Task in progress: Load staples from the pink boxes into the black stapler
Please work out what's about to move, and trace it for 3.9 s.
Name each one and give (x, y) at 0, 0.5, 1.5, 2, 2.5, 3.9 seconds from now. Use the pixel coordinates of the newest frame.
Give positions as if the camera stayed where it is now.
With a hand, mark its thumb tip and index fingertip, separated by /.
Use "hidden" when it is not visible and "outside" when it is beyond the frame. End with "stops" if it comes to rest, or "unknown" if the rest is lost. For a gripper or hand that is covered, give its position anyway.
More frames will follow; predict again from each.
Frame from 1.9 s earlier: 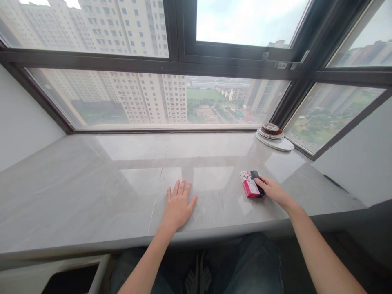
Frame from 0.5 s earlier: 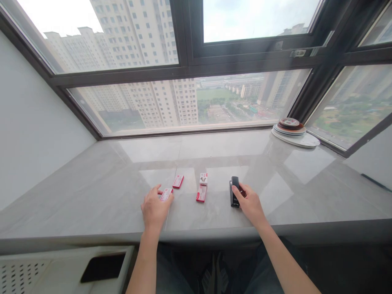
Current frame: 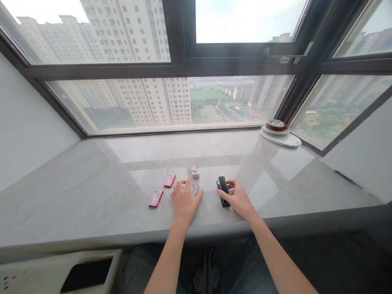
black stapler: (224, 190) (204, 190) (214, 190) (214, 188) (214, 189) (199, 189)
pink staple box: (194, 189) (206, 205) (206, 203) (200, 205) (198, 204) (208, 203)
left hand: (200, 192)/(194, 180) (208, 212)/(207, 197) (200, 210)/(200, 203) (197, 211)/(199, 201) (195, 211)/(196, 200) (210, 211)/(208, 202)
right hand: (222, 190)/(227, 183) (202, 194)/(200, 189) (212, 199)/(216, 208) (199, 192)/(199, 194) (199, 205)/(198, 206) (199, 191)/(203, 187)

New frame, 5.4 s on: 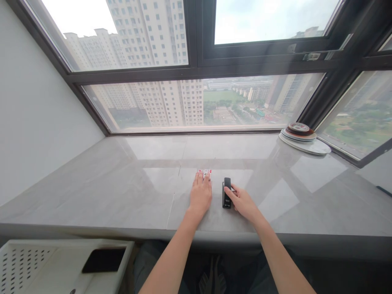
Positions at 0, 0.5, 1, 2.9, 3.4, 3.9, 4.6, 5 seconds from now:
black stapler: (227, 192) (189, 192) (166, 189) (168, 190) (168, 190) (168, 190) (167, 189) (187, 179)
small white patterned box: (206, 174) (183, 183) (162, 181) stops
left hand: (211, 184)/(211, 173) (183, 195)/(185, 183) (160, 191)/(165, 180) (212, 206)/(210, 190) (212, 206)/(211, 190) (211, 205)/(210, 191) (205, 210)/(208, 194) (203, 210)/(207, 207)
right hand: (226, 188)/(224, 187) (189, 194)/(187, 189) (166, 191)/(167, 187) unknown

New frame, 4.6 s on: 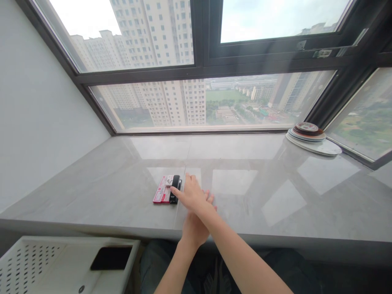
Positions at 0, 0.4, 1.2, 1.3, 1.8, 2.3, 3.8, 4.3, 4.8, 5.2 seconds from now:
black stapler: (175, 189) (194, 180) (231, 185) (232, 185) (232, 185) (232, 185) (231, 185) (237, 195) stops
pink staple box: (165, 196) (165, 196) (165, 196) (165, 196) (202, 203) (234, 202) (230, 208) stops
left hand: (213, 211)/(216, 195) (211, 211)/(216, 208) (214, 201)/(215, 189) (207, 199)/(207, 188) (201, 209)/(205, 200) (221, 209)/(222, 194) (213, 191)/(210, 184) (219, 204)/(217, 197) stops
right hand: (177, 188)/(186, 174) (199, 183)/(192, 173) (257, 178)/(252, 177) (262, 184)/(256, 182) (234, 208)/(231, 208) (244, 199)/(247, 204) (228, 207)/(226, 206) (219, 198)/(218, 197) (218, 197)/(218, 197) (225, 199)/(227, 201)

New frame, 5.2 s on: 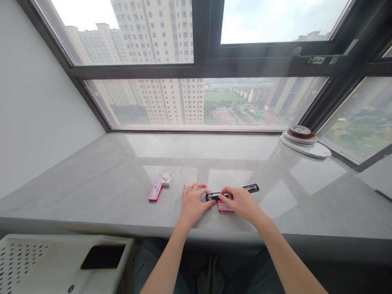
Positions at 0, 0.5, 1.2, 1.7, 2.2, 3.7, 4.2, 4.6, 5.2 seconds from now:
pink staple box: (225, 207) (225, 207) (225, 207) (214, 200) (224, 202) stops
pink staple box: (160, 180) (160, 180) (160, 180) (160, 180) (160, 180) hidden (168, 202) (216, 198) (217, 198)
pink staple box: (154, 193) (154, 193) (154, 193) (154, 193) (154, 193) hidden (169, 206) (216, 205) (283, 199)
left hand: (215, 201)/(212, 196) (215, 200)/(213, 194) (213, 203)/(224, 195) (212, 209)/(215, 191) (207, 197)/(205, 185) (167, 172)/(172, 165) (163, 212)/(167, 197) (214, 209)/(218, 192) (184, 174)/(182, 173)
right hand: (220, 196)/(222, 199) (249, 190)/(245, 188) (230, 186)/(229, 183) (238, 190)/(234, 187) (225, 191)/(222, 189) (225, 193)/(224, 189) (225, 193)/(222, 189) (225, 193)/(222, 189) (230, 201)/(234, 191)

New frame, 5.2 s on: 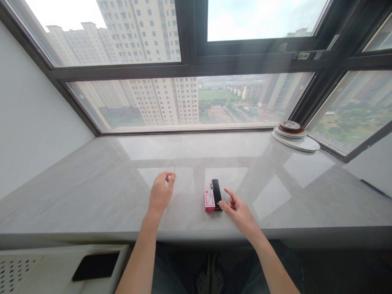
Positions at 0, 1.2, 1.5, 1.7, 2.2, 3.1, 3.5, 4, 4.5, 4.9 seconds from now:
black stapler: (217, 194) (232, 192) (268, 188) (283, 185) stops
pink staple box: (209, 198) (226, 197) (262, 193) (279, 191) stops
small white patterned box: hidden (220, 182) (254, 178) (269, 176) (266, 178) stops
left hand: (174, 176)/(174, 175) (221, 183)/(213, 175) (254, 180)/(247, 175) (271, 179)/(259, 171) (245, 180)/(238, 177) (201, 197)/(197, 183) (202, 193)/(197, 180) stops
right hand: (221, 201)/(226, 189) (231, 210)/(227, 198) (265, 206)/(261, 198) (283, 202)/(279, 197) (296, 196)/(301, 182) (216, 196)/(221, 182) stops

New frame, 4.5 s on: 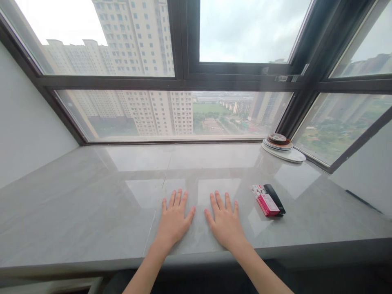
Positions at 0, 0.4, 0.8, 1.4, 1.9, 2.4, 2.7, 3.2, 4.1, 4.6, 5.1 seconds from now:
black stapler: (275, 198) (275, 198) (275, 198) (271, 189) (233, 198) (217, 198) (225, 203) (226, 202) (203, 206) (214, 206) (215, 207)
pink staple box: (267, 209) (267, 209) (267, 209) (267, 209) (227, 211) (202, 208) (187, 206) (187, 206) (187, 206) (187, 206) (205, 224)
pink staple box: (269, 203) (269, 203) (269, 203) (269, 203) (227, 202) (189, 200) (168, 191) (154, 211) (151, 214) stops
pink staple box: (268, 207) (268, 207) (268, 207) (268, 207) (227, 207) (191, 199) (171, 194) (166, 193) stops
small white patterned box: (258, 190) (258, 190) (258, 190) (258, 190) (223, 189) (189, 189) stops
left hand: (193, 207)/(189, 191) (192, 206)/(189, 191) (195, 209)/(191, 192) (195, 214)/(192, 196) (193, 207)/(190, 197) (194, 204)/(186, 190) (172, 193)/(165, 184) (159, 210)/(154, 203) (204, 231)/(206, 213) (196, 231)/(198, 211) (199, 232)/(198, 220)

